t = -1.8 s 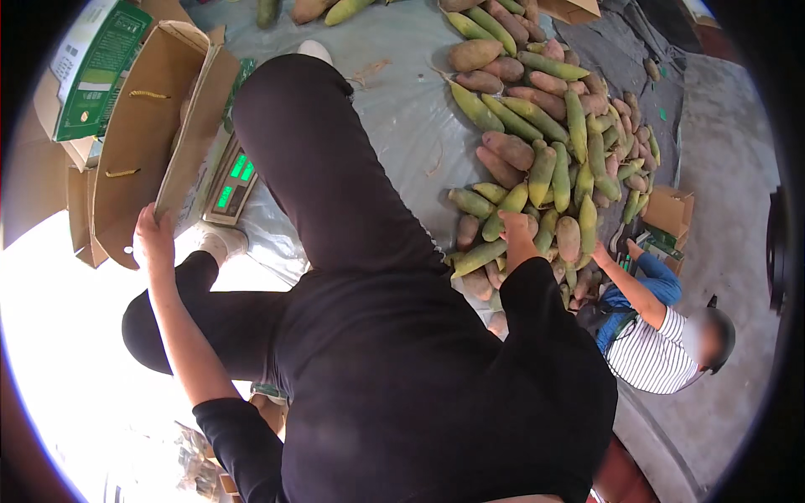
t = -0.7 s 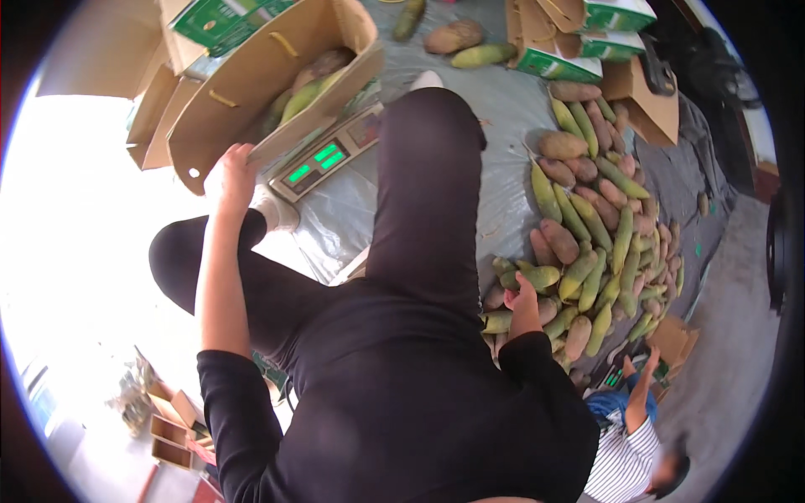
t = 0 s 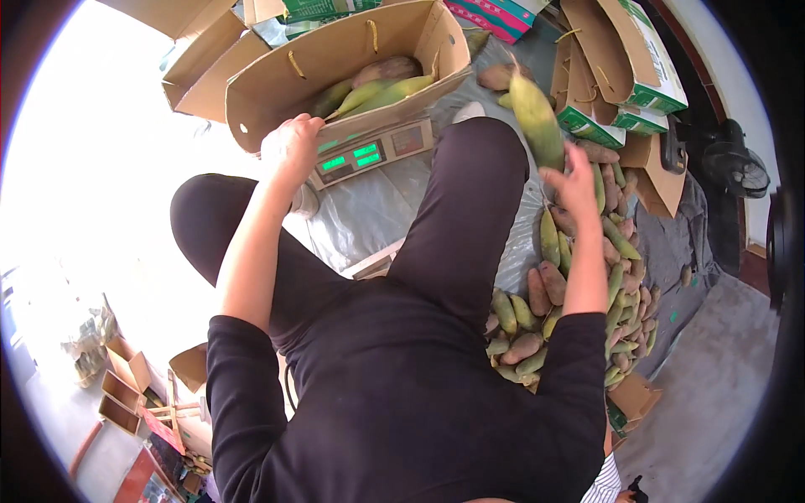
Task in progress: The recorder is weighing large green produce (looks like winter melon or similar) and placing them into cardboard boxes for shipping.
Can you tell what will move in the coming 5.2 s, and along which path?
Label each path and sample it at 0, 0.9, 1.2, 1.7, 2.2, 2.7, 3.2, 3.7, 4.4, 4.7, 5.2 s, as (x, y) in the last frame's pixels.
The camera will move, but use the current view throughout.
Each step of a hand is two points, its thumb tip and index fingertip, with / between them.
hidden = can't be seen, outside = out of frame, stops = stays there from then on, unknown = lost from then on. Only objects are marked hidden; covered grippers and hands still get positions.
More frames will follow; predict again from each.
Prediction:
open cardboard gift box with yellow handles: (346, 73) (327, 82) (360, 80) (347, 80) stops
long green radish: (536, 119) (352, 78) stops
long green radish: (565, 316) (565, 316) (565, 316) (561, 307) (556, 322) (555, 297) (571, 106) (310, 86) stops
left hand: (311, 139)/(317, 129) (309, 134)/(310, 121) (310, 131)/(318, 111) (214, 129)/(216, 106) (220, 125)/(217, 106) (230, 131)/(229, 114) (236, 138)/(239, 121) (242, 133)/(241, 120) (235, 134)/(235, 117) (243, 127)/(246, 113) (216, 128)/(219, 116)
right hand: (544, 173)/(559, 142) (546, 223)/(551, 214) (519, 311)/(524, 308) (570, 304)/(589, 303) (566, 306)/(581, 301) (570, 299)/(582, 297) (612, 135)/(631, 115) (479, 61)/(477, 43) (507, 304)/(508, 300) (495, 311)/(498, 308) (508, 318)/(513, 316)

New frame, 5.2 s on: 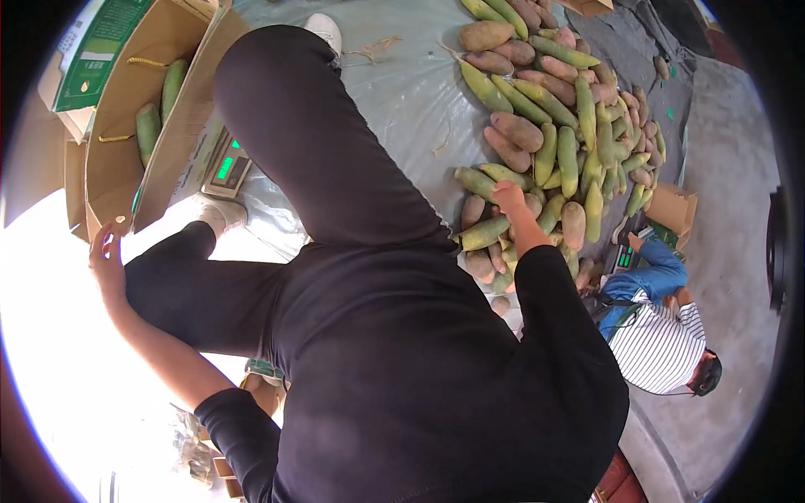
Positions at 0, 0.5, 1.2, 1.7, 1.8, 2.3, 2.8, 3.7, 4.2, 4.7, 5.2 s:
open cardboard gift box with yellow handles: (228, 429) (228, 429) (228, 429) (228, 429) (228, 429) (228, 429) (228, 429) (228, 429) (228, 429) (250, 417) (254, 432)
small brown sweet potato: (472, 211) (472, 211) (445, 208) (434, 145) (430, 128) (401, 17) (158, 26) (191, 75) stops
left hand: (113, 235)/(109, 223) (110, 237)/(108, 225) (117, 234)/(113, 220) (91, 248)/(89, 239) (92, 272)/(93, 263) (165, 306)/(172, 294) (169, 272)/(171, 264) (206, 281)/(202, 281) (260, 356)/(242, 374) (306, 361)/(308, 362) (330, 379)/(325, 379)
right hand: (491, 192)/(496, 187) (473, 208)/(477, 201) (446, 212)/(455, 201) (460, 196)/(458, 195) (457, 189)/(458, 186) (421, 25)/(436, 3) (178, 2)/outside outside outside outside outside

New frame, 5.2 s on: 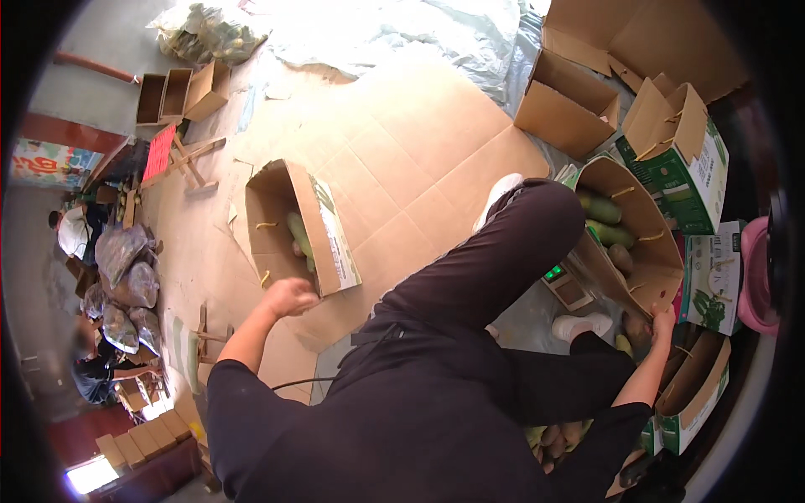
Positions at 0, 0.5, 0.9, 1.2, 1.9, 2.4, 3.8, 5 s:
open cardboard gift box with yellow handles: (625, 236) (625, 236) (625, 236) (625, 236) (625, 236) (616, 233) (622, 224) (354, 204)
open cardboard gift box with yellow handles: (297, 230) (298, 235) (287, 265) stops
left hand: (313, 300)/(308, 290) (271, 259)/(265, 264) (278, 300)/(276, 301) (274, 294)/(274, 299) (323, 216)/(313, 197) (514, 167)/(514, 159) (561, 166)/(570, 160) (291, 175)/(274, 166)
right hand: (656, 302)/(660, 298) (656, 304)/(662, 299) (656, 302)/(659, 296) (655, 300)/(660, 294) (656, 298)/(658, 292) (663, 295)/(665, 293) (677, 281)/(679, 272) (413, 204)/(418, 188)

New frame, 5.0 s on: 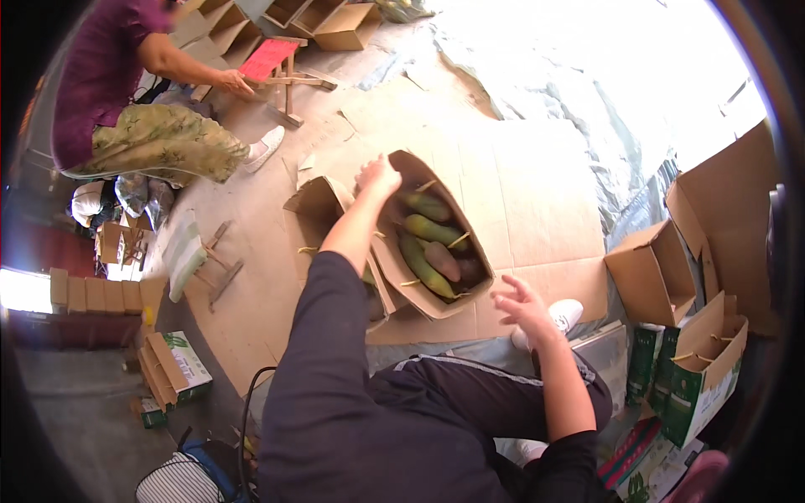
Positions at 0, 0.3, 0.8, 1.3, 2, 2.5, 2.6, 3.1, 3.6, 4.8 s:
open cardboard gift box with yellow handles: (321, 233) (321, 233) (338, 264) (346, 269) outside stops
green and white cardboard gift box: (702, 371) (702, 371) (702, 371) (702, 371) (702, 371) (702, 371) (702, 371) (697, 375) (689, 400) (641, 444)
left hand: (394, 175)/(380, 153) (400, 216)/(404, 193) (400, 277)/(409, 278) (364, 258)/(362, 260) (530, 294)/(536, 290) (664, 353)/(664, 343) (685, 353)/(682, 342) (713, 346)/(704, 344) (702, 388)/(699, 379) (614, 380)/(623, 379)
right hand: (501, 297)/(508, 277) (606, 289)/(604, 272) (648, 415)/(650, 404) (625, 444)/(627, 435) (592, 460)/(599, 451) (586, 467)/(598, 459) stops

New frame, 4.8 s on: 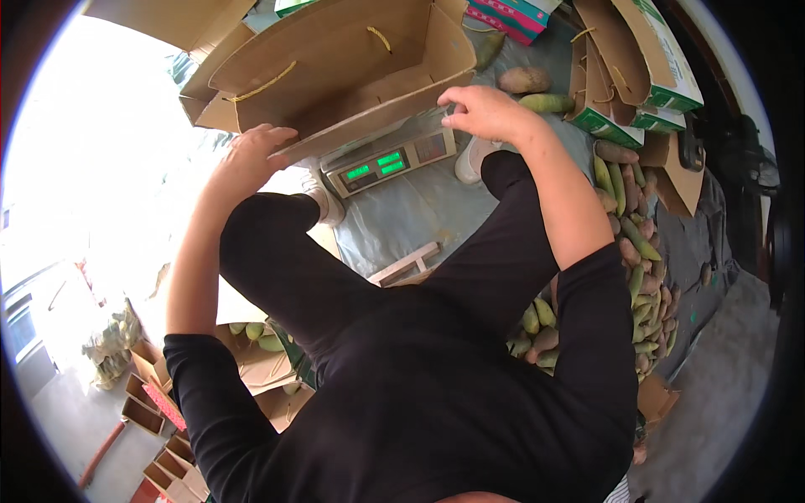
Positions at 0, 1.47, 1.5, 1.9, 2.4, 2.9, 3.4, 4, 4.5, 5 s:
green and white cardboard gift box: (342, 78) (495, 126) (495, 126) (495, 126) (495, 126) (495, 126) (373, 98) (335, 98) (327, 95) (329, 74)
large reddish-brown sweet potato: hidden (585, 297) (585, 297) (576, 279) (574, 279) (563, 281) (568, 249) (547, 36) (366, 72) (402, 111)
left hand: (284, 159)/(291, 135) (262, 122)/(267, 109) (266, 120)/(270, 107) (243, 126)/(244, 114) (260, 125)/(261, 114) (285, 127)/(280, 117) (289, 156)/(295, 138) (300, 150)/(305, 138) (305, 157)/(309, 144) (304, 157)/(310, 155)
right hand: (448, 122)/(445, 103) (553, 281)/(556, 273) (553, 288)/(556, 280) (576, 294)/(589, 282) (567, 297)/(588, 281) (552, 301)/(576, 293) (555, 264)/(574, 251) (548, 74)/(567, 25) (406, 84)/(381, 45) (427, 100)/(411, 90)

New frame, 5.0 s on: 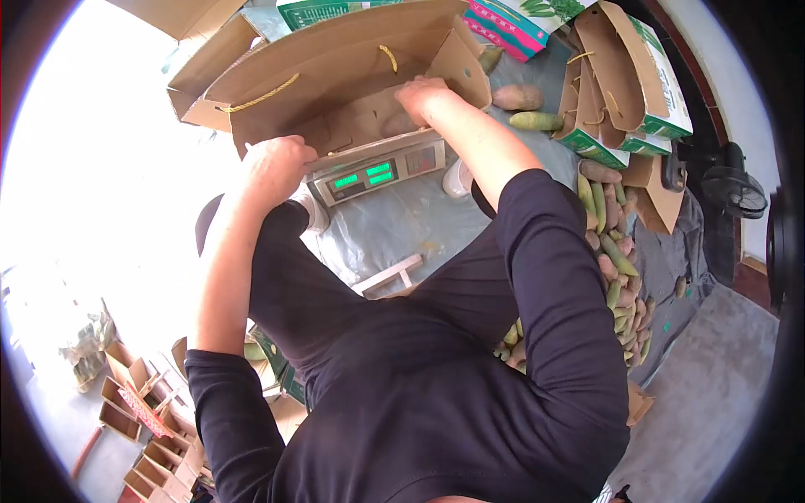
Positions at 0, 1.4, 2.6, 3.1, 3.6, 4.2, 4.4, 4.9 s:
green and white cardboard gift box: (350, 86) (466, 127) (375, 107) (354, 107) (364, 112) (421, 152) (471, 160) (490, 172)
large reddish-brown sweet potato: (400, 123) (413, 94) (413, 94) (413, 94) (413, 94) (413, 94) hidden hidden
long green radish: hidden hidden (562, 270) (552, 100) hidden hidden hidden hidden
left hand: (299, 166)/(305, 163) (304, 167)/(304, 151) (306, 160)/(308, 147) (305, 163)/(309, 152) (309, 164)/(314, 152) (297, 164)/(301, 156) (308, 156)/(307, 146) (294, 158)/(288, 147)
right hand: (427, 114)/(410, 102) (489, 313)/(489, 303) (560, 267)/(573, 252) (601, 117)/(627, 78) (353, 121)/(345, 117) (564, 208)/(566, 198) (533, 292)/(535, 288) (474, 362)/(472, 348)

